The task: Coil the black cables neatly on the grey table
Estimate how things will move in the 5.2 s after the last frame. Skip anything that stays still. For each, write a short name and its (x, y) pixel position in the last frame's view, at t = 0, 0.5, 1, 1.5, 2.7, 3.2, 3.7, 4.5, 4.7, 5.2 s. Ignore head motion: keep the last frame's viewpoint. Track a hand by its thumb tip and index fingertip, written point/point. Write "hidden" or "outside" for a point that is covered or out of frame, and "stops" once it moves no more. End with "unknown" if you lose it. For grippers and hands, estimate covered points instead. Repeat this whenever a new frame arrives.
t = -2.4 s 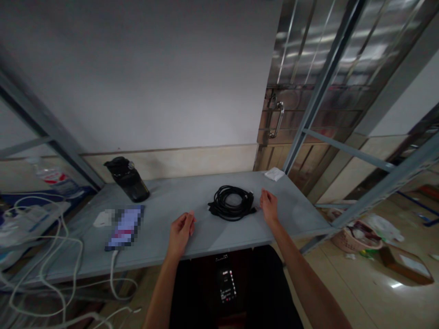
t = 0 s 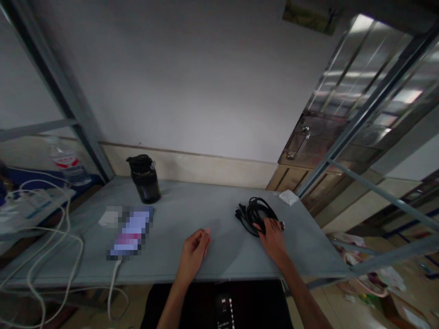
black cable: (258, 212) (259, 212) (314, 167) (257, 189) (282, 199) (291, 206) (220, 228) (209, 212) stops
left hand: (209, 230)/(209, 245) (210, 230)/(209, 245) (209, 229)/(207, 245) (218, 235)/(221, 236) (208, 230)/(208, 230) (209, 230)/(208, 230) (204, 229)/(203, 227) unknown
right hand: (256, 226)/(257, 224) (262, 220)/(260, 225) (350, 167)/(328, 176) (298, 190)/(280, 202) (375, 214)/(359, 218) (389, 221)/(373, 223) (214, 251)/(207, 241) (206, 235)/(206, 224) (208, 231)/(208, 224) (255, 226)/(255, 221)

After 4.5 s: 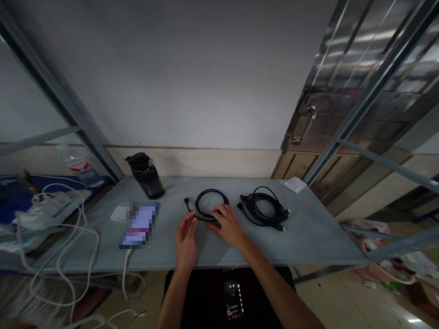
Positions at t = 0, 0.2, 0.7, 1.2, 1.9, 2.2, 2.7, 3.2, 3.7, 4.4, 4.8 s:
black cable: hidden hidden (266, 199) (269, 199) (319, 196) (305, 201) (241, 210) (277, 202) (252, 218) (220, 223) (220, 198)
right hand: (208, 226)/(208, 215) (210, 222)/(209, 214) (256, 215)/(257, 209) (271, 211)/(269, 212) (322, 201)/(314, 211) (310, 202)/(301, 215) (242, 219)/(234, 227) unknown

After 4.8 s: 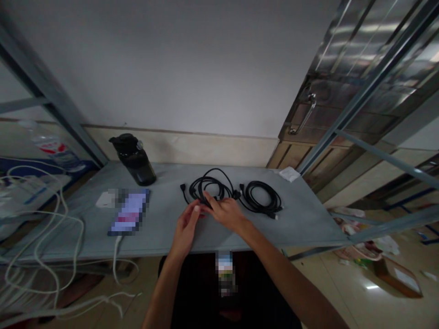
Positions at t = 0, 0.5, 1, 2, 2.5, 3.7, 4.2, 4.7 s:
black cable: (215, 186) (210, 184) (210, 186) (206, 184) stops
black cable: (261, 197) (261, 197) (261, 197) (261, 197) (261, 197) (264, 191) (276, 190) (267, 191)
left hand: (197, 207)/(202, 200) (200, 203)/(199, 199) (201, 185)/(204, 175) (195, 182)/(199, 175) (195, 177)/(195, 175) stops
right hand: (202, 210)/(202, 193) (202, 205)/(203, 199) (203, 202)/(207, 198) (208, 191)/(212, 193) (211, 189)/(216, 198) (262, 202)/(260, 204) (274, 200)/(272, 204) (258, 205)/(266, 208)

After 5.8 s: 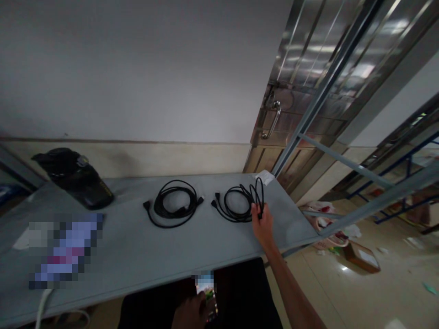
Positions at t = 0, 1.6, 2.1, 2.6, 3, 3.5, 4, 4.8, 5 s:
black cable: (255, 197) (204, 252) (216, 234) (224, 242) (200, 245) (177, 202) (178, 196) (179, 202) (179, 203)
right hand: (254, 205)/(256, 213) (203, 280)/(210, 283) (318, 224)/(304, 233) (336, 226)/(318, 234) (210, 268)/(205, 272) (172, 239)/(175, 235) (174, 221)/(181, 214) (201, 205)/(195, 193) (202, 204)/(196, 192)

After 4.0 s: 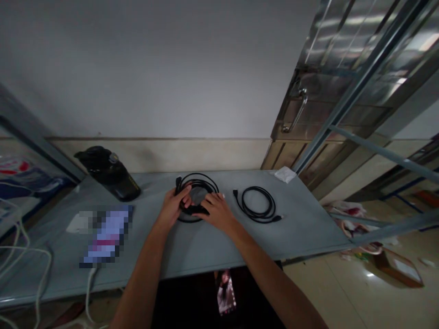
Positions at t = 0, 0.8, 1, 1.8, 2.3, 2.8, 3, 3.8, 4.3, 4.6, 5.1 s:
black cable: (258, 204) (258, 204) (258, 204) (258, 204) (258, 204) (257, 203) (258, 201) (255, 203) (255, 203) (257, 202) (308, 188)
left hand: (193, 188)/(192, 190) (185, 195)/(177, 185) (185, 195)/(175, 183) (185, 192)/(184, 188) (185, 192)/(185, 189) (193, 192)/(193, 189) (206, 197)/(208, 194) (242, 202)/(240, 201) (239, 202)/(235, 197) (236, 201)/(232, 195) (237, 201)/(232, 194)
right hand: (194, 216)/(201, 210) (220, 201)/(213, 189) (221, 201)/(214, 189) (218, 195)/(215, 191) (221, 196)/(219, 191) (241, 213)/(247, 212) (243, 209)/(246, 211) (243, 214)/(241, 208) (251, 210)/(247, 208) (290, 197)/(280, 200) unknown

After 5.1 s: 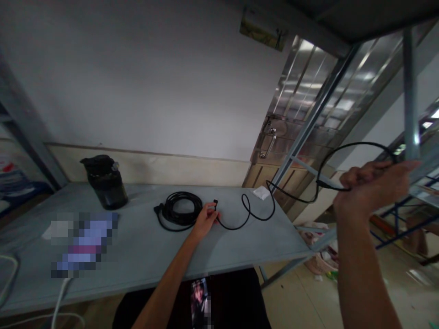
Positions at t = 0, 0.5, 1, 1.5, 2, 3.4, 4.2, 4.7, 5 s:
black cable: (271, 196) (232, 211) (231, 212) (233, 215) (237, 212) (190, 219) (193, 224) stops
left hand: (220, 211)/(216, 206) (219, 210)/(215, 205) (219, 210)/(215, 204) (215, 215)/(217, 209) (186, 230)/(178, 222) (171, 218)/(166, 212) (179, 225)/(178, 209) (183, 230)/(182, 227) (182, 227)/(181, 224)
right hand: (417, 161)/(373, 172) (252, 202)/(250, 204) (226, 223)/(224, 221) (222, 226)/(225, 225) (227, 220)/(229, 219) (168, 245)/(174, 231) (202, 218)/(198, 209) (201, 220)/(199, 208) (199, 221)/(198, 206)

